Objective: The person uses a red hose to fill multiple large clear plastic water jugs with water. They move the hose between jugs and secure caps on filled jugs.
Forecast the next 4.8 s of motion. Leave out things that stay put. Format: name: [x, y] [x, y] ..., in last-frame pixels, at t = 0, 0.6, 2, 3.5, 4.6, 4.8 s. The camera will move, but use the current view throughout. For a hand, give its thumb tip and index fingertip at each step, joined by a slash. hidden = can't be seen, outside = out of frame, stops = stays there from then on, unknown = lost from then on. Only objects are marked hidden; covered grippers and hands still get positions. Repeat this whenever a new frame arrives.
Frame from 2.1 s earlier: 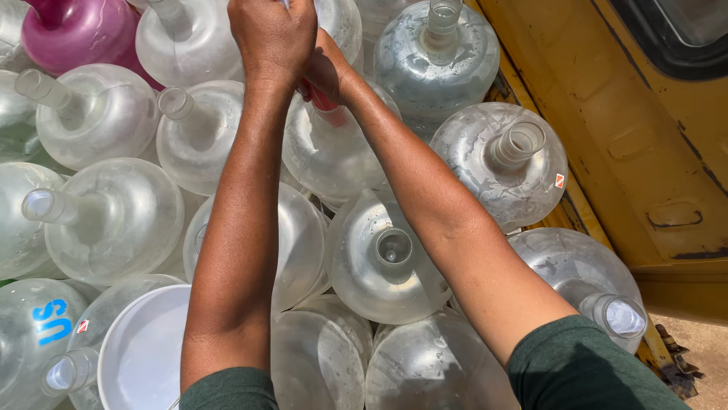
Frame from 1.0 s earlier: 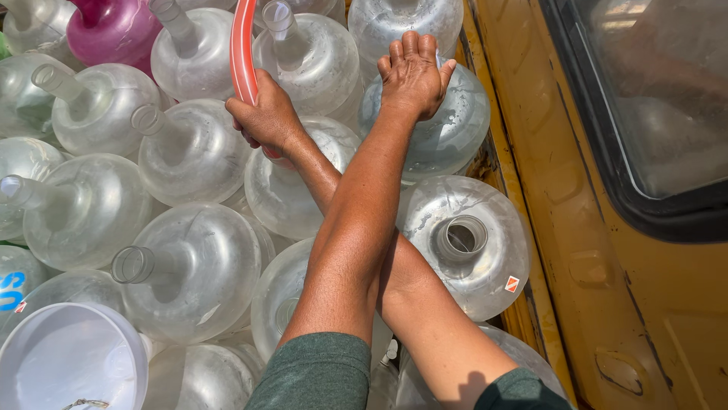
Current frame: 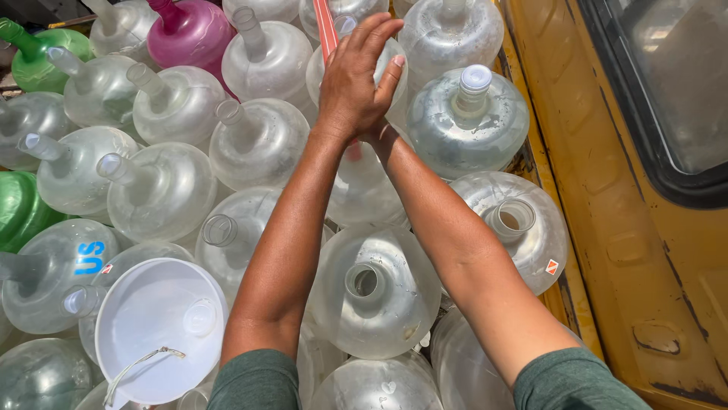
red hose: [326, 34] [328, 58] [328, 47] [334, 53] [329, 48] [327, 47]
left hand: [391, 72]/[385, 31] [359, 117]/[348, 108] [366, 116]/[353, 100] [364, 115]/[351, 98] [367, 119]/[354, 102] [366, 119]/[355, 104]
right hand: [322, 80]/[325, 73] [305, 65]/[315, 65] [304, 56]/[316, 58] [311, 60]/[320, 63] stops

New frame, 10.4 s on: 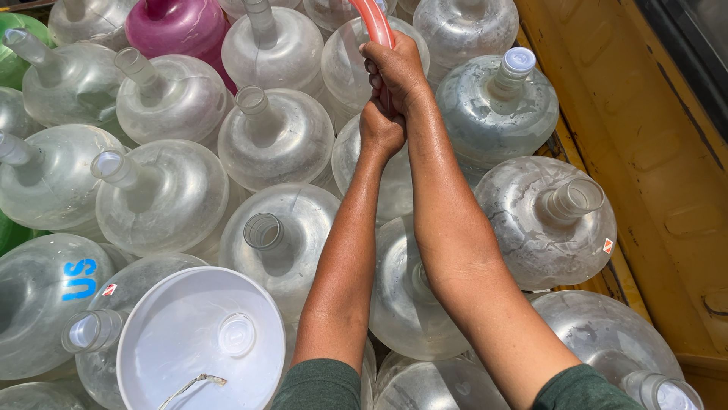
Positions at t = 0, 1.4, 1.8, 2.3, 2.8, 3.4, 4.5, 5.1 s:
red hose: [379, 27] [363, 26] [388, 16] [393, 9] [395, 24] [399, 91] [399, 30] [398, 28]
left hand: [415, 108]/[402, 98] outside outside [407, 117]/[407, 110] [415, 102]/[409, 103] stops
right hand: [364, 48]/[368, 46] [356, 59]/[359, 45] [370, 41]/[378, 41] [372, 23]/[383, 33] [370, 27]/[382, 37] [377, 35]/[387, 44] stops

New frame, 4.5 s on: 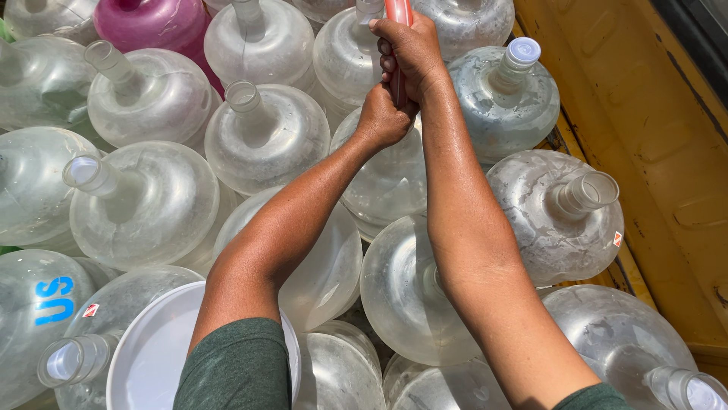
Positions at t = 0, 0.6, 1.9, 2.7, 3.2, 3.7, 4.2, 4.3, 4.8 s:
red hose: [398, 16] [398, 14] [397, 15] [398, 15] [401, 73] [401, 65] [398, 16] stops

